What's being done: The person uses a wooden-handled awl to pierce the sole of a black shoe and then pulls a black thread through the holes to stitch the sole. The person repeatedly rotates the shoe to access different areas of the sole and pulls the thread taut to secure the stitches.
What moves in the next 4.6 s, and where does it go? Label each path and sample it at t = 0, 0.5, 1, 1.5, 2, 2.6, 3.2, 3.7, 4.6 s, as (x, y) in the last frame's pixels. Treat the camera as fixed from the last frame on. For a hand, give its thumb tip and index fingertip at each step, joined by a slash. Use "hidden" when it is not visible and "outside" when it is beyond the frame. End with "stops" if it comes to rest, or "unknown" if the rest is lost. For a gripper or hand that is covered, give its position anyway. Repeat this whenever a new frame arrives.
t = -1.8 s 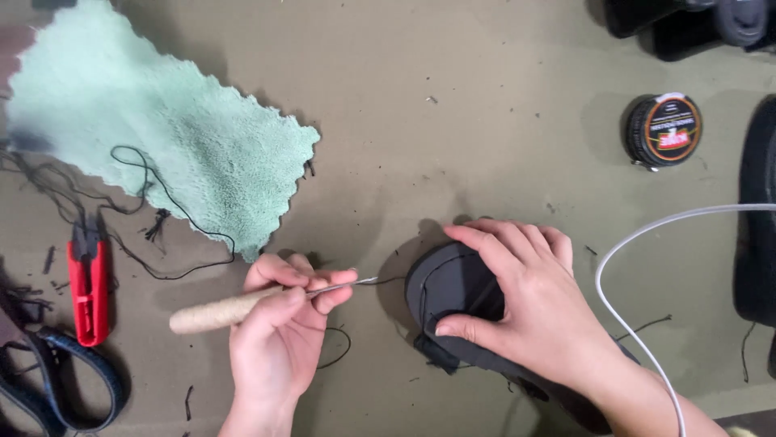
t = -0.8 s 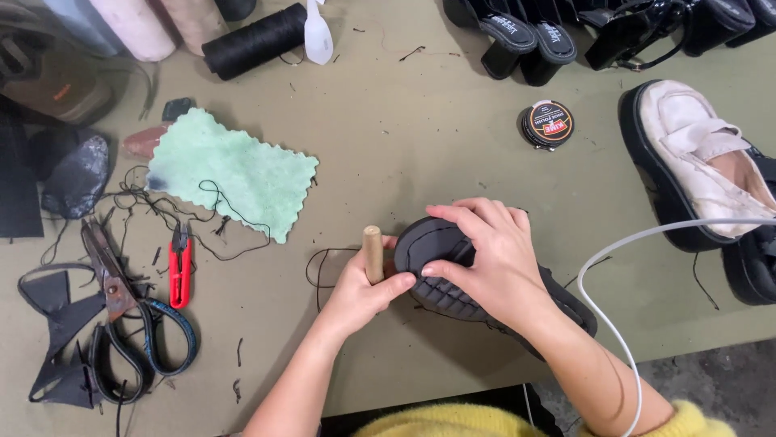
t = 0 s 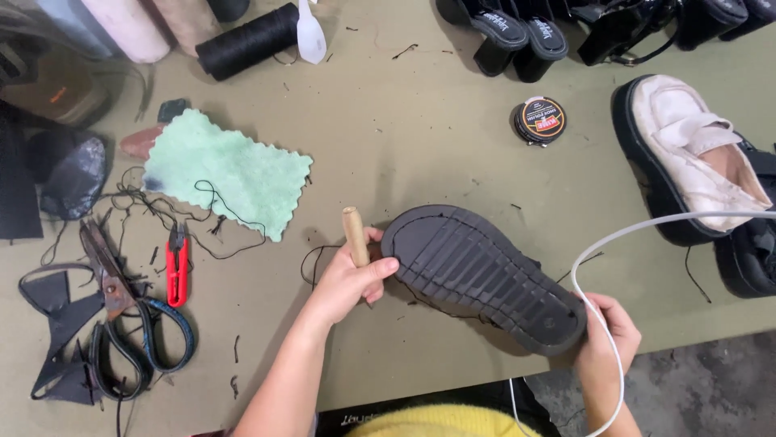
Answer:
wooden-handled awl: (358, 246) (353, 239) (357, 237) (363, 242) (356, 242) (336, 236) (336, 237) (319, 239) (368, 227)
black sandal: (483, 277) (483, 254) (480, 243) (475, 243) (489, 257) (445, 242) (407, 267) (396, 263) (429, 255)
black stitching thread: (318, 250) (310, 259) (309, 262) (310, 257) (313, 254) (305, 262) (480, 245) (467, 188) (519, 209)
left hand: (396, 262)/(383, 244) (386, 245)/(389, 234) (389, 247)/(393, 231) (393, 252)/(390, 228) (379, 256)/(379, 228) (364, 246)/(369, 218) (366, 257)/(371, 220) (368, 255)/(347, 214) (374, 245)/(367, 249)
right hand: (585, 303)/(575, 299) (567, 297)/(559, 295) (563, 292)/(558, 295) (497, 246)/(492, 226) (400, 271)/(401, 240) (433, 286)/(430, 193) (484, 191)/(413, 211) (546, 166)/(492, 189) (460, 202)/(443, 183)

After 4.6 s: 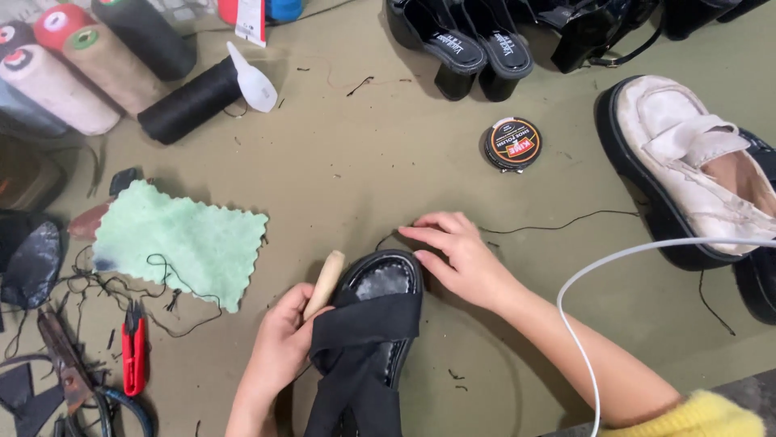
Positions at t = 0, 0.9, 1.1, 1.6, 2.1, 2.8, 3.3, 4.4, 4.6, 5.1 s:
wooden-handled awl: (323, 289) (232, 306) (124, 323) (184, 312) (320, 269) hidden hidden (346, 281) (343, 281) (349, 281)
black sandal: (366, 340) (362, 341) (361, 342) (362, 371) stops
black stitching thread: (509, 231) (309, 298) (294, 292) (464, 208) stops
left hand: (331, 309)/(323, 315) (265, 306)/(267, 321) (171, 308)/(170, 305) (202, 322)/(214, 290) (317, 264)/(352, 284) (345, 250)/(369, 278) (353, 246)/(373, 275) (368, 259)/(372, 298) (365, 260)/(371, 297) (373, 257)/(380, 301)
right hand: (421, 252)/(402, 232) (402, 325)/(394, 302) (401, 329)/(390, 305) (430, 259)/(420, 255) (437, 255)/(427, 252) stops

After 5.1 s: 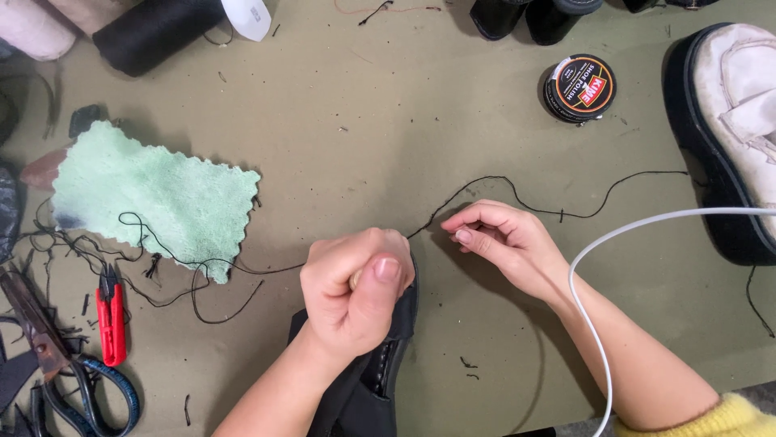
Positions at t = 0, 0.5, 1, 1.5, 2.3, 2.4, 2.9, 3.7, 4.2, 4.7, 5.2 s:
wooden-handled awl: (356, 279) hidden hidden hidden (349, 266) (355, 266) (360, 261) (366, 266) (309, 280) (222, 300) (154, 290)
black sandal: (370, 364) (370, 364) (370, 364) (370, 364) (370, 364) (370, 364) (370, 364) (370, 364) (370, 364) (379, 340) (272, 380)
left hand: (390, 252)/(393, 304) (346, 259)/(354, 306) (369, 257)/(367, 300) (377, 260)/(376, 305) (386, 240)/(372, 282) (379, 247)/(398, 271) (386, 240)/(378, 273) (394, 241)/(383, 277) (355, 243)/(344, 278) (22, 247)/(69, 317) (64, 283)/(191, 254)
right hand: (460, 232)/(448, 230) (459, 234)/(445, 231) (458, 234)/(444, 232) (458, 235)/(444, 231) (417, 333)/(327, 186) (346, 302)/(300, 239) (343, 286)/(320, 243) (381, 246)/(350, 219) (414, 207)/(370, 185) outside/(389, 186) outside/(198, 298)

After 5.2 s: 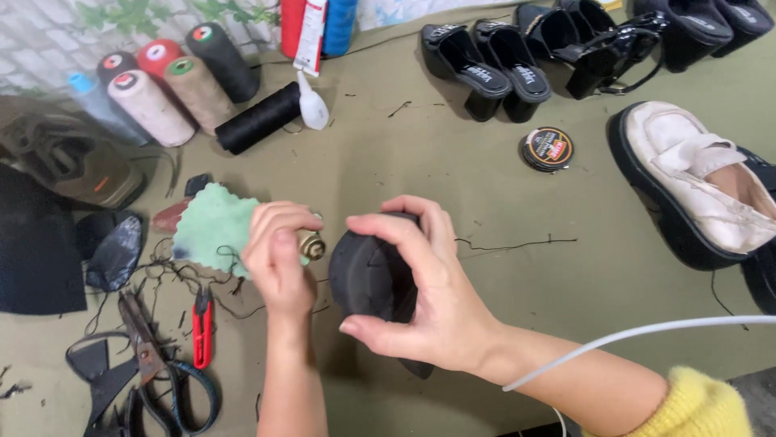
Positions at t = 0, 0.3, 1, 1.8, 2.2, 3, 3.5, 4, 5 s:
wooden-handled awl: (308, 245) (317, 251) (298, 276) (298, 289) (303, 293) (307, 227) stops
black sandal: (378, 285) (380, 279) (371, 289) (363, 303) (361, 303) (353, 258) stops
left hand: (280, 230)/(321, 232) (296, 218)/(322, 250) (268, 242)/(291, 272) (273, 246)/(290, 288) (285, 250)/(292, 295) (305, 193)/(311, 232) (310, 190)/(315, 227) (308, 189)/(315, 226) (303, 190)/(315, 230)
right hand: (347, 326)/(355, 226) (350, 316)/(359, 223) (340, 356)/(345, 256) (332, 372)/(332, 273) (329, 378)/(331, 276) (289, 307)/(331, 226) (295, 297)/(336, 219) stops

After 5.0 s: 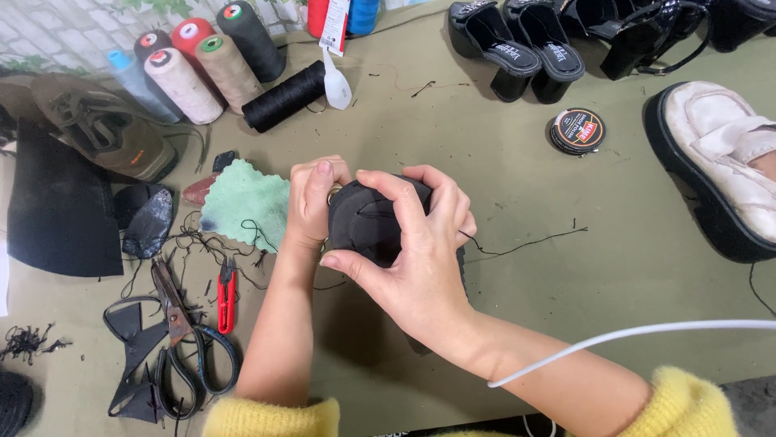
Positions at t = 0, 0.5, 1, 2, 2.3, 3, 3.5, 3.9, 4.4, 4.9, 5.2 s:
wooden-handled awl: (333, 194) (344, 236) (325, 352) (337, 359) (341, 359) (343, 303) (375, 214) (356, 232) (347, 239) stops
black sandal: (373, 228) (424, 260) (425, 328) (429, 335) (428, 335) (412, 293) (427, 204) (426, 213) (419, 215) (412, 213) (408, 224)
black stitching thread: (512, 250) (512, 250) (512, 250) (512, 250) (512, 250) (512, 250) (425, 170) (413, 175) (397, 136) (383, 161) (366, 191)
left hand: (327, 160)/(338, 202) (347, 256)/(351, 225) (330, 373)/(352, 314) (339, 381)/(366, 341) (348, 377)/(371, 347) (344, 324)/(321, 331) (366, 220)/(387, 225) (351, 238)/(371, 230) (342, 243)/(365, 235) stops
right hand: (320, 261)/(362, 185) (403, 294)/(409, 202) (422, 412)/(379, 305) (424, 422)/(377, 309) (423, 419)/(376, 308) (408, 339)/(378, 214) (431, 171)/(424, 167) (443, 183)/(447, 201) (428, 98)/(403, 113) (391, 148)/(389, 146) (371, 194)/(366, 193)

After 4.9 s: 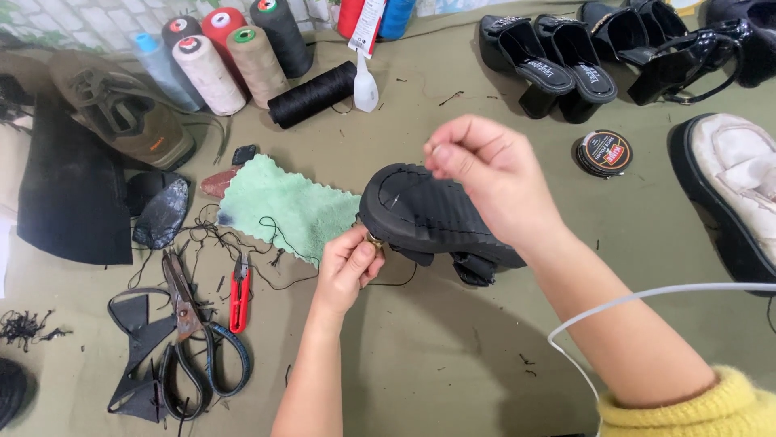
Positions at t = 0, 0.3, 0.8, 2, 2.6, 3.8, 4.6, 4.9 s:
wooden-handled awl: (372, 240) (375, 242) (377, 244) (374, 242) (394, 251) (415, 244) (434, 255) (418, 279)
black sandal: (439, 218) (434, 229) (441, 232) (434, 224) (442, 225) (463, 211) (474, 210) (465, 223)
black stitching thread: (422, 164) (401, 193) (398, 210) (409, 193) (416, 185) (445, 176) (467, 191) (447, 209)
left hand: (370, 244)/(389, 240) (370, 243)/(390, 241) (374, 246)/(392, 242) (390, 246)/(389, 235) (387, 248)/(391, 229) (426, 256)/(412, 221) (427, 271)/(431, 224) (412, 269)/(431, 250)
right hand: (437, 151)/(433, 149) (412, 196)/(406, 194) (405, 211)/(406, 201) (420, 183)/(405, 178) (430, 181)/(420, 177) (435, 224)/(446, 177) (461, 230)/(477, 193) (449, 246)/(455, 208)

